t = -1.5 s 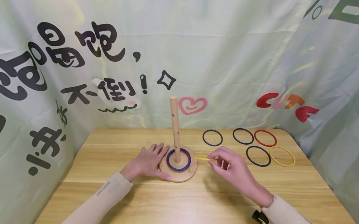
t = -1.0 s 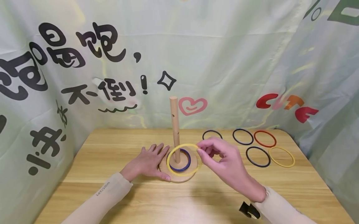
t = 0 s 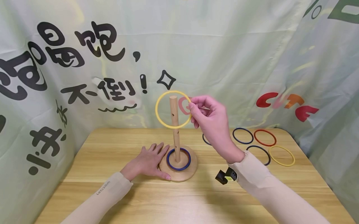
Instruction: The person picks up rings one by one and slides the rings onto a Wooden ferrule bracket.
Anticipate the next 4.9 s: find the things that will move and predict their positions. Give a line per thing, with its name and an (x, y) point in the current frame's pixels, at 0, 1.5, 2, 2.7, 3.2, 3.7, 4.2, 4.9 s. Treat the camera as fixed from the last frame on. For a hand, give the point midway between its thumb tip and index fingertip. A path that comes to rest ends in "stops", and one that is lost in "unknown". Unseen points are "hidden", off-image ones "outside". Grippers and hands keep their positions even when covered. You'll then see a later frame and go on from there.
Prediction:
yellow plastic ring: (173, 110) (179, 157) stops
blue plastic ring: (258, 156) (258, 156) (258, 156) (258, 156) (258, 156) (257, 155) (253, 157) (237, 159)
right hand: (191, 105) (190, 152) (190, 153) (210, 154) (238, 155) (258, 163) (253, 167) (242, 165)

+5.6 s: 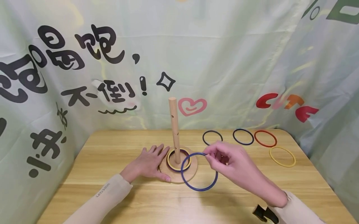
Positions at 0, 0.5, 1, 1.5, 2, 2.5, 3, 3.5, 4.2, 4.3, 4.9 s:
blue plastic ring: (199, 172) (179, 139) (175, 110) (177, 128) (178, 150) (178, 157) stops
right hand: (210, 158) (194, 127) (191, 103) (191, 122) (190, 144) (191, 152) (191, 153) (205, 150) (250, 152) (253, 152) (279, 157)

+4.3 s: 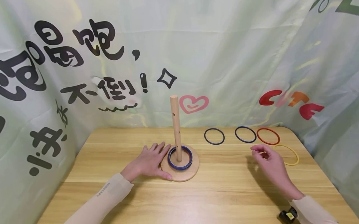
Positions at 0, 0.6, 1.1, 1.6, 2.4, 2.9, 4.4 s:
yellow plastic ring: (286, 155) (285, 156) (285, 154) (283, 157) (259, 161) (230, 164) (180, 113)
right hand: (256, 151) (282, 155) (284, 159) (283, 163) (262, 162) (242, 157) (199, 107)

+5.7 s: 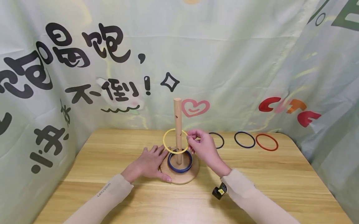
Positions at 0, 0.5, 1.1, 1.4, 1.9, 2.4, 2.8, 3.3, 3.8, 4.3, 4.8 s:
yellow plastic ring: (176, 141) (179, 154) (180, 159) stops
blue plastic ring: (214, 140) (214, 140) (214, 140) (214, 140) (214, 140) (214, 140) (213, 142) (217, 145) (218, 150) (213, 162) (205, 149)
right hand: (189, 138) (193, 151) (194, 156) (194, 154) (209, 149) (214, 148) (214, 151) (218, 151) (222, 151) (220, 155) (218, 140)

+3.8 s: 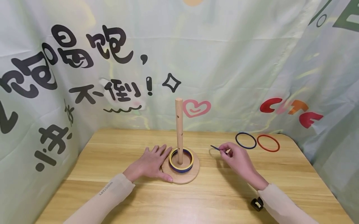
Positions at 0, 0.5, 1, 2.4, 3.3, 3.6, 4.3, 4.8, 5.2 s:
blue plastic ring: (219, 150) (214, 162) (205, 148) (184, 120) (180, 152) (181, 157) stops
right hand: (223, 152) (221, 155) (219, 140) (197, 116) (193, 148) (194, 153) (200, 151) (225, 148) (248, 146)

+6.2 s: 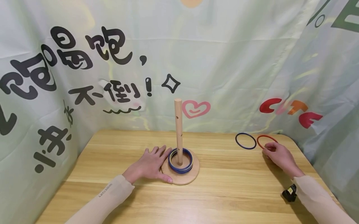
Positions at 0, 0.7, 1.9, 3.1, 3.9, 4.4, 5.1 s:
red plastic ring: (268, 144) (269, 150) (236, 166) (195, 118) (177, 125) (179, 139) (179, 155)
right hand: (270, 149) (271, 156) (246, 160) (215, 112) (194, 122) (194, 137) (192, 152)

